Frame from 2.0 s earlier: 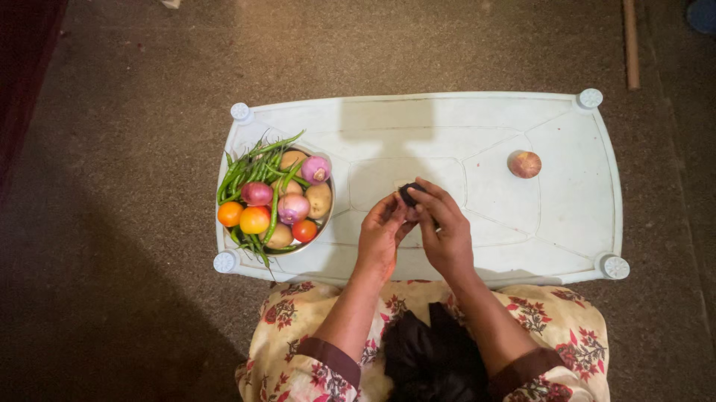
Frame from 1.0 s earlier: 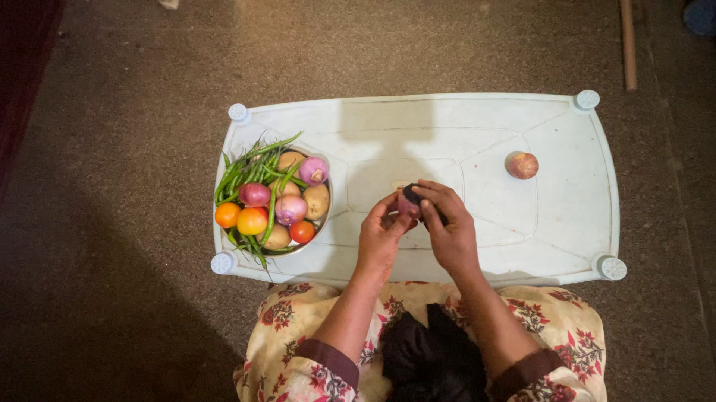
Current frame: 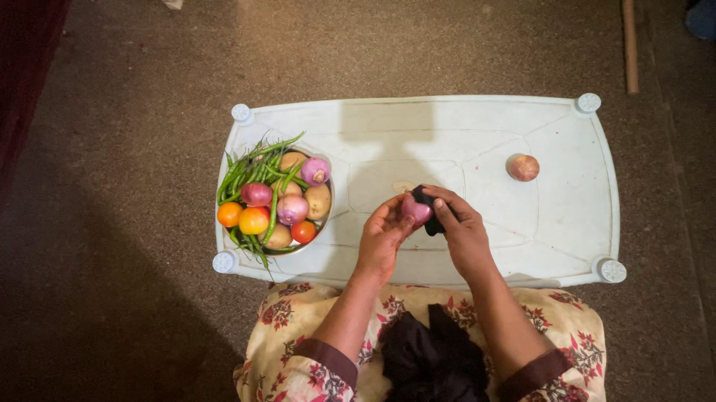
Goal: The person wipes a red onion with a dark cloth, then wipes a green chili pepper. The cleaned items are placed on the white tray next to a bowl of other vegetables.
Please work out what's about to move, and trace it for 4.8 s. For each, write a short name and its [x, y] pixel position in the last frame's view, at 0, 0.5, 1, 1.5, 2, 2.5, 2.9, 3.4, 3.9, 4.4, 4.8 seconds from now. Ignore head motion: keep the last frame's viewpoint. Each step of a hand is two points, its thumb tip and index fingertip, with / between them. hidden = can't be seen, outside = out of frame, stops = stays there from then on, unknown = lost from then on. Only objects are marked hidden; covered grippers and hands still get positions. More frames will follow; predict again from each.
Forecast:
red onion: [416, 210] [406, 216] [412, 215] [405, 209] [415, 207] [410, 206] [411, 204] [410, 204] [400, 202] [412, 203] [398, 204]
small dark cloth: [430, 209] [418, 208] [427, 217] [416, 197] [429, 207] [422, 204] [425, 200] [424, 197] [412, 194] [427, 211] [409, 196]
left hand: [411, 217]/[408, 196] [409, 221]/[398, 198] [417, 225]/[406, 198] [402, 208]/[405, 198] [412, 213]/[409, 195] [408, 213]/[405, 197] [408, 212]/[404, 195] [405, 207]/[406, 199] [395, 202]/[398, 204] [405, 208]/[405, 202] [396, 202]/[399, 202]
right hand: [436, 202]/[423, 192] [420, 215]/[414, 202] [429, 210]/[424, 199] [421, 215]/[414, 201] [435, 200]/[427, 189] [428, 203]/[421, 193] [433, 202]/[425, 191] [430, 204]/[425, 191] [414, 211]/[412, 194] [433, 195]/[425, 187] [410, 212]/[408, 197]

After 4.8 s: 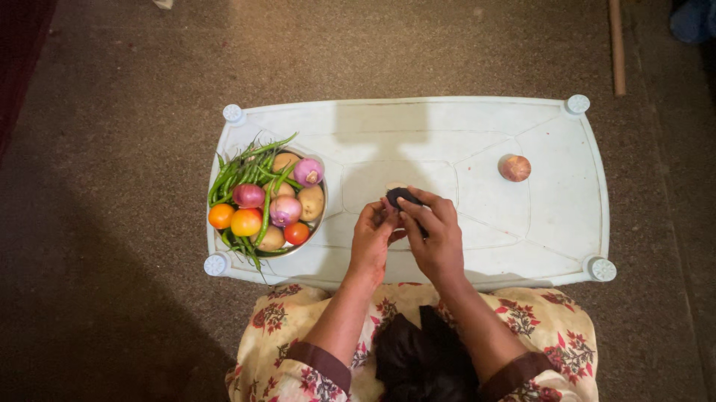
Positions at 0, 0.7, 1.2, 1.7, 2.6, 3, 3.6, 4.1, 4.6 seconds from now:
red onion: [393, 208] [401, 212] [403, 209] [410, 209] [404, 210] [407, 209] [401, 207] [404, 207] [409, 208]
small dark cloth: [404, 200] [413, 201] [419, 215] [426, 214] [417, 203] [422, 212] [414, 198] [416, 197] [425, 212]
left hand: [390, 205]/[394, 205] [400, 211]/[399, 207] [401, 212]/[396, 203] [408, 216]/[402, 200] [406, 211]/[407, 202] [414, 217]/[401, 192] [410, 212]/[406, 199] [411, 213]/[404, 196] [415, 219]/[407, 195]
right hand: [405, 216]/[403, 201] [417, 210]/[414, 196] [424, 203]/[419, 194] [432, 200]/[422, 191] [424, 205]/[421, 194] [429, 201]/[420, 192] [422, 205]/[418, 193] [423, 204]/[418, 192] [429, 198]/[420, 192]

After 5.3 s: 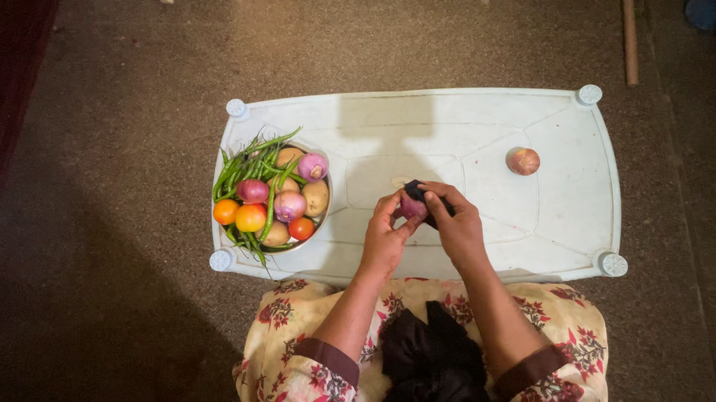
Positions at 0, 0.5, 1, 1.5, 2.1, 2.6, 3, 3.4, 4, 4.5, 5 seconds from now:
small dark cloth: [422, 197] [412, 195] [429, 212] [423, 199] [422, 195] [436, 206] [424, 196] [437, 205] [421, 197] [423, 194] [436, 199]
right hand: [429, 196]/[422, 190] [414, 213]/[409, 198] [432, 195]/[421, 192] [422, 201]/[422, 192] [424, 202]/[422, 194] [442, 192]/[434, 186] [426, 201]/[424, 194] [439, 190]/[431, 189] [421, 202]/[421, 194] [423, 199]/[423, 192] [439, 192]/[434, 189]

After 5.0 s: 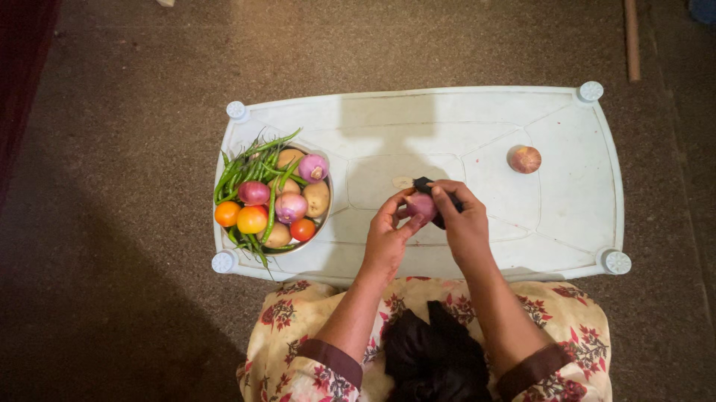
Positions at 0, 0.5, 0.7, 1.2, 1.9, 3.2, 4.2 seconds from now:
red onion: [421, 207] [409, 207] [410, 203] [410, 198] [412, 199] [407, 200] [414, 201]
small dark cloth: [434, 198] [418, 195] [422, 193] [430, 201] [428, 208] [427, 196] [431, 205]
left hand: [424, 215]/[415, 188] [409, 208]/[406, 195] [410, 206]/[407, 195] [406, 204]/[403, 192] [404, 200]/[408, 200] [403, 199]/[401, 201] [407, 202]/[409, 197]
right hand: [437, 191]/[432, 188] [417, 207]/[417, 197] [423, 199]/[423, 191] [433, 194]/[430, 189] [434, 193]/[427, 190] [424, 201]/[427, 192] [436, 193]/[431, 191]

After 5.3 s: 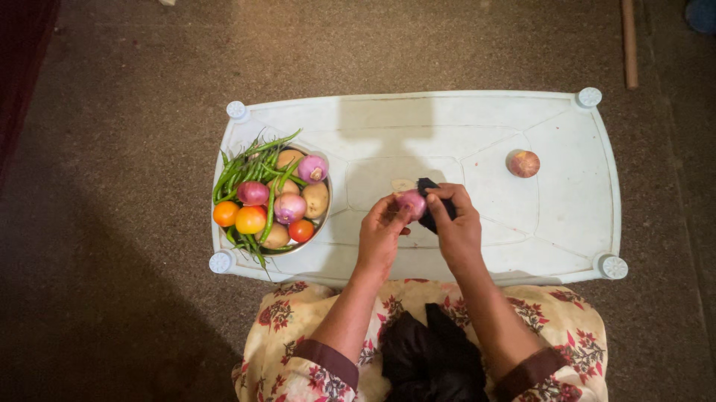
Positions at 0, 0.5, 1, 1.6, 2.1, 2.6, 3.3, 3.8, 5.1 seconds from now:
right hand: [431, 197]/[429, 195] [437, 195]/[429, 193] [420, 208]/[421, 201] [437, 194]/[428, 192] [424, 204]/[422, 185] stops

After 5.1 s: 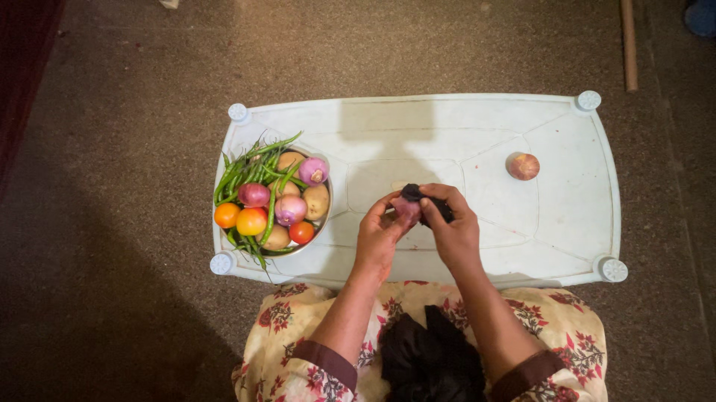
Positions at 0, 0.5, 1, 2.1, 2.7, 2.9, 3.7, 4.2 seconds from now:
small dark cloth: [422, 200] [423, 201] [422, 207] [425, 220] [424, 204] [427, 212] [437, 202] [431, 205]
left hand: [409, 211]/[403, 193] [406, 212]/[399, 187] [408, 212]/[402, 189] [395, 205]/[401, 187] [405, 207]/[403, 195] [406, 209]/[403, 194] [407, 208]/[397, 188] [414, 212]/[404, 187]

